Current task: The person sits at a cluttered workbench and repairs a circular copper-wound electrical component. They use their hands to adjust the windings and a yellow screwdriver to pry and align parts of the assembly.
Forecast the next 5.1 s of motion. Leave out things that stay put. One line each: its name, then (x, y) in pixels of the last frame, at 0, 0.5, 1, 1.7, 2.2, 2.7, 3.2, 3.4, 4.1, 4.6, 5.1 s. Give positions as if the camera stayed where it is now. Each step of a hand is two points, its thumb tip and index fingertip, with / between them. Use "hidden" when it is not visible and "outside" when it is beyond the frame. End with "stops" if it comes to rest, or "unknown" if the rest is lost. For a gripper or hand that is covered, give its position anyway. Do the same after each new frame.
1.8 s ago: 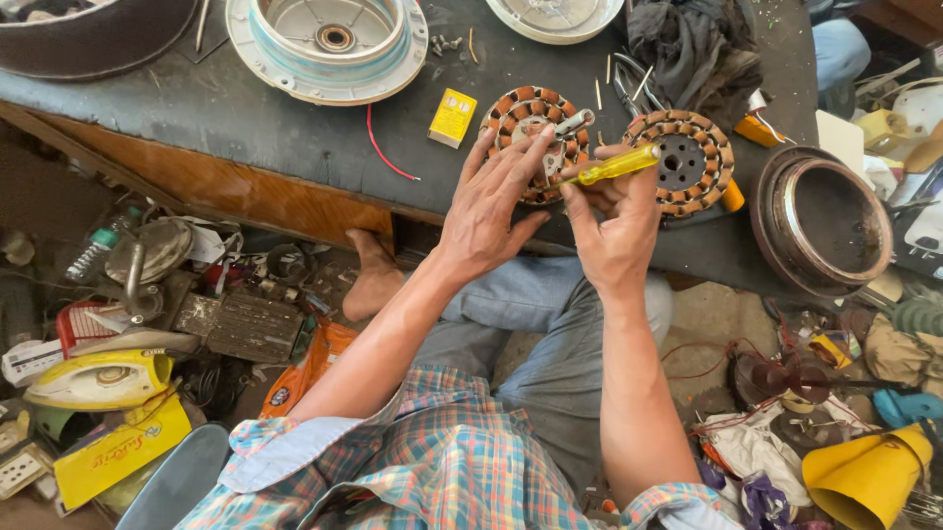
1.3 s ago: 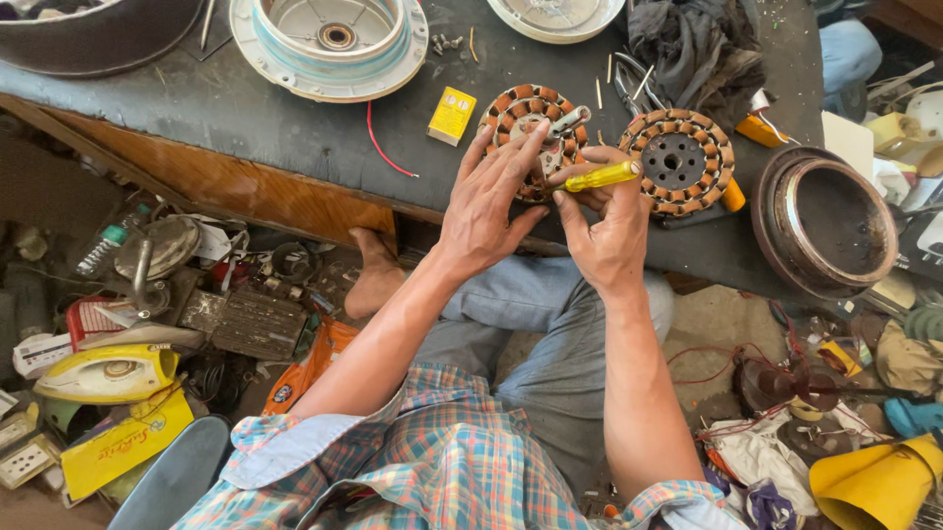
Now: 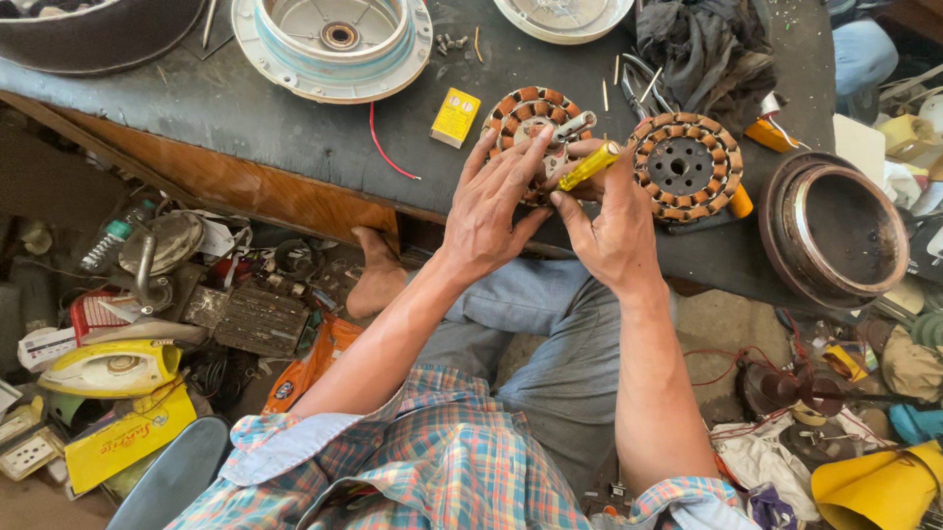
yellow screwdriver: (582, 171) (592, 169) (628, 97) (612, 115) stops
left hand: (545, 213)/(542, 132) (546, 213)/(541, 132) (548, 219)/(544, 132) (539, 221)/(544, 134) (504, 200)/(508, 116) (493, 180)/(479, 100) (495, 151)/(464, 85) (496, 146)/(458, 80) (500, 151)/(467, 89) (501, 158)/(471, 98) (502, 159)/(473, 98)
right hand: (556, 189)/(577, 148) (560, 189)/(587, 148) (633, 135)/(653, 88) (552, 208)/(557, 194) (555, 208)/(563, 199) (591, 219)/(596, 206) (591, 232)/(588, 219) (589, 236)/(585, 221) (591, 230)/(583, 217) (599, 177)/(605, 152) (581, 161)/(582, 150)

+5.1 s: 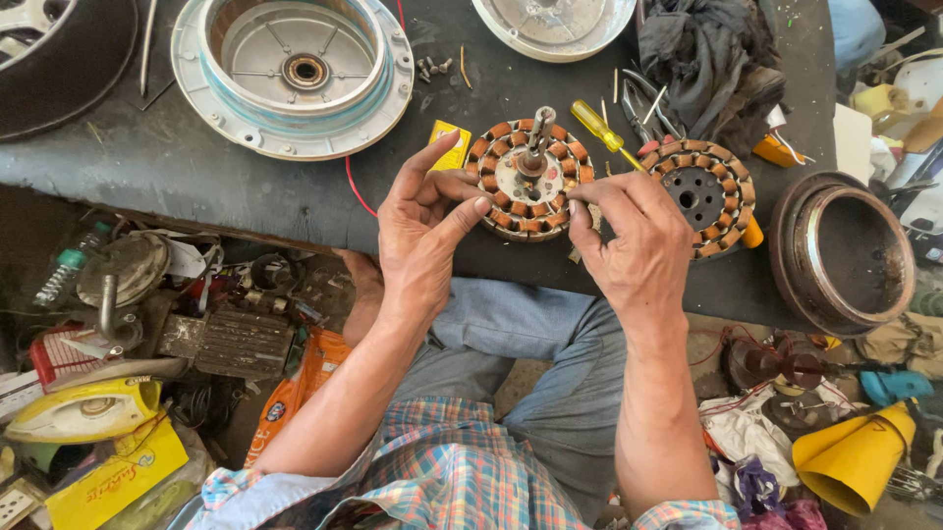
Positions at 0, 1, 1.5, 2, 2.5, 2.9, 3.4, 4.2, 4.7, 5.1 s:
left hand: (491, 204)/(454, 134) (479, 187)/(439, 117) (496, 193)/(449, 114) (499, 185)/(456, 103) (545, 243)/(513, 81) (531, 260)/(532, 115) (529, 262)/(549, 135) (528, 256)/(513, 116) (529, 249)/(498, 92) (534, 242)/(512, 158)
right hand: (578, 203)/(581, 193) (585, 227)/(596, 193) (584, 228)/(591, 192) (582, 235)/(594, 195) (578, 228)/(595, 189) (591, 219)/(591, 198) (588, 220)/(584, 201) (578, 230)/(590, 197) (537, 241)/(579, 193) (544, 236)/(595, 180)

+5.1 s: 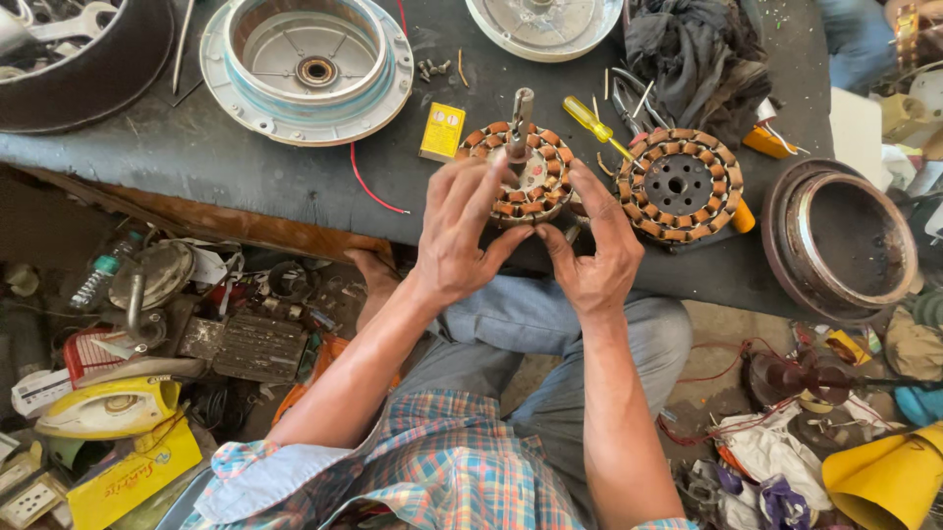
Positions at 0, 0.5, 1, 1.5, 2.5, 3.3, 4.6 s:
copper-wound stator with metal shaft: (516, 172) (516, 174) (518, 175) (519, 176) (517, 95) (519, 118) (525, 131)
left hand: (527, 230)/(498, 145) (526, 233)/(504, 146) (526, 233)/(500, 138) (532, 226)/(498, 124) (509, 35)/outside (501, 41)/outside (520, 56)/outside
right hand: (535, 222)/(579, 169) (535, 219)/(579, 168) (534, 223)/(580, 169) (541, 217)/(583, 164) (575, 56)/(566, 31) (568, 61)/(566, 53) (594, 59)/(564, 53)

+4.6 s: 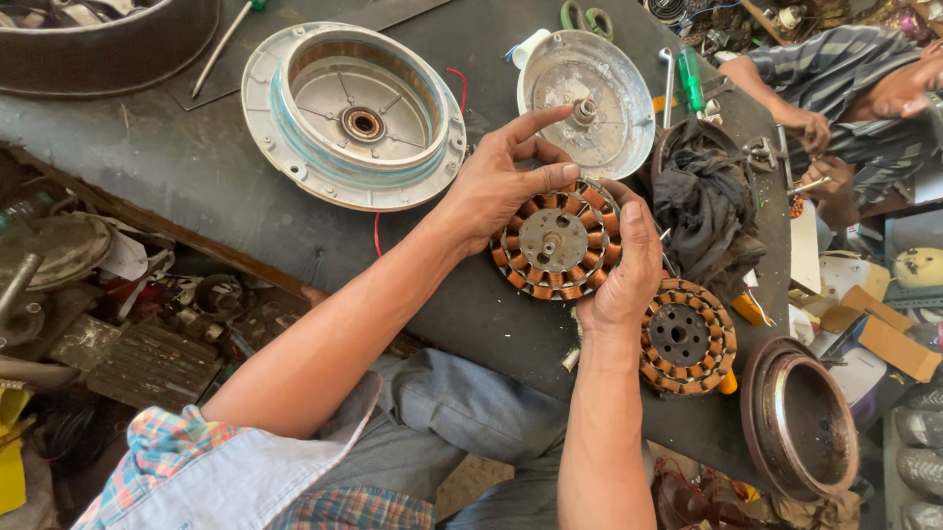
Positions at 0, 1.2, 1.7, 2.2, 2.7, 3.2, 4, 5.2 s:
copper-wound stator with metal shaft: (554, 240) (524, 286) (504, 284) (503, 286) (499, 284) (492, 287) (480, 289) (480, 287)
left hand: (575, 177)/(573, 110) (575, 225)/(617, 158) (568, 220)/(613, 194) (571, 219)/(614, 197) (568, 218)/(609, 195) (565, 217)/(607, 194) (557, 209)/(591, 201) (553, 198)/(590, 197)
right hand: (640, 207)/(609, 186) (489, 324)/(585, 270) (452, 327)/(555, 284) (455, 324)/(560, 292) (499, 319)/(572, 269) (516, 294)/(542, 234) (492, 298)/(507, 210) (506, 298)/(516, 245)

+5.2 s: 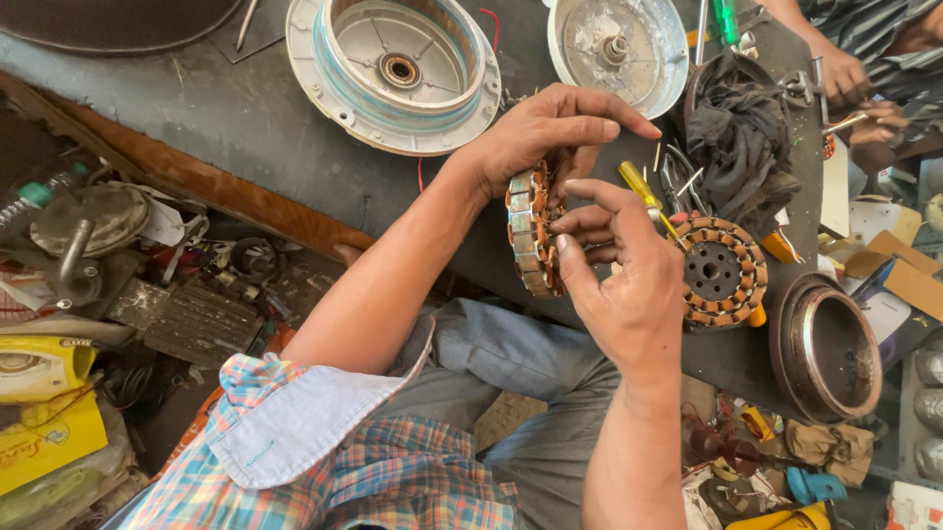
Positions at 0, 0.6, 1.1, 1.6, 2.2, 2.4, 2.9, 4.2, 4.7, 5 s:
copper-wound stator with metal shaft: (536, 230) (535, 228) (535, 227) (543, 229) (570, 227) (580, 222) (601, 214) (617, 213) stops
left hand: (612, 136)/(647, 135) (611, 134)/(650, 134) (614, 133)/(650, 135) (618, 132)/(653, 136) (630, 88)/(658, 130) (634, 97)/(663, 128) (648, 140)/(671, 124) (643, 166)/(672, 126) stops
right hand: (565, 239)/(579, 184) (564, 244)/(583, 191) (569, 250)/(589, 197) (517, 276)/(596, 206) (569, 262)/(648, 199) (605, 252)/(678, 195) (663, 232)/(706, 178) (690, 226)/(698, 176) (691, 226)/(695, 175) (695, 226)/(691, 173)

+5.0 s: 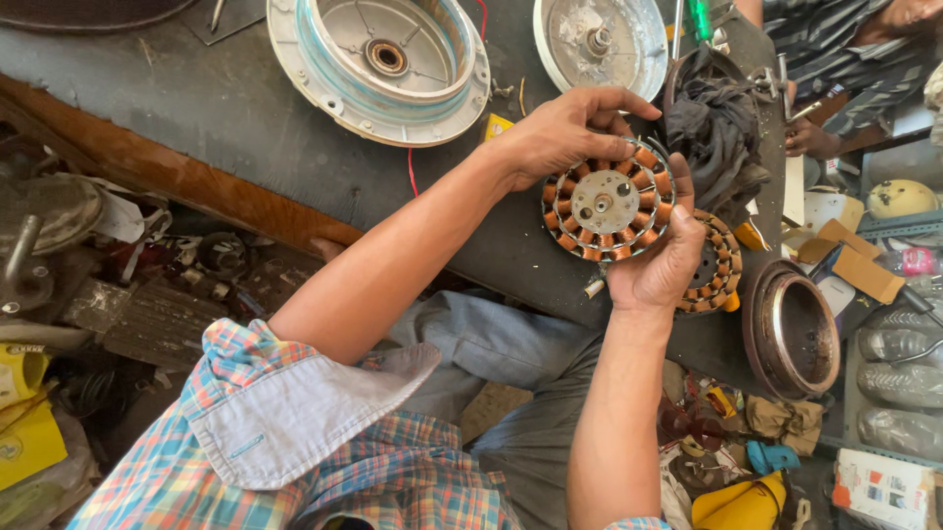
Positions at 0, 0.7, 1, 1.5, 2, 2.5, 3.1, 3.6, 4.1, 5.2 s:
copper-wound stator with metal shaft: (607, 200) (608, 200) (608, 203) (611, 203) (619, 204) (632, 214) stops
left hand: (633, 155)/(662, 116) (632, 156)/(659, 112) (631, 158)/(659, 114) (633, 156)/(654, 104) (642, 186)/(673, 106) (647, 216)/(701, 99) (644, 223)/(703, 97) (640, 222)/(699, 92) (638, 227)/(694, 94) (639, 229)/(681, 89)
right hand: (682, 210)/(676, 159) (683, 207)/(679, 162) (682, 210)/(678, 163) (685, 209)/(682, 163) (672, 211)/(693, 166) (663, 215)/(679, 193) (655, 221)/(681, 204) (659, 222)/(682, 202) (657, 227)/(683, 197) (655, 230)/(680, 200)

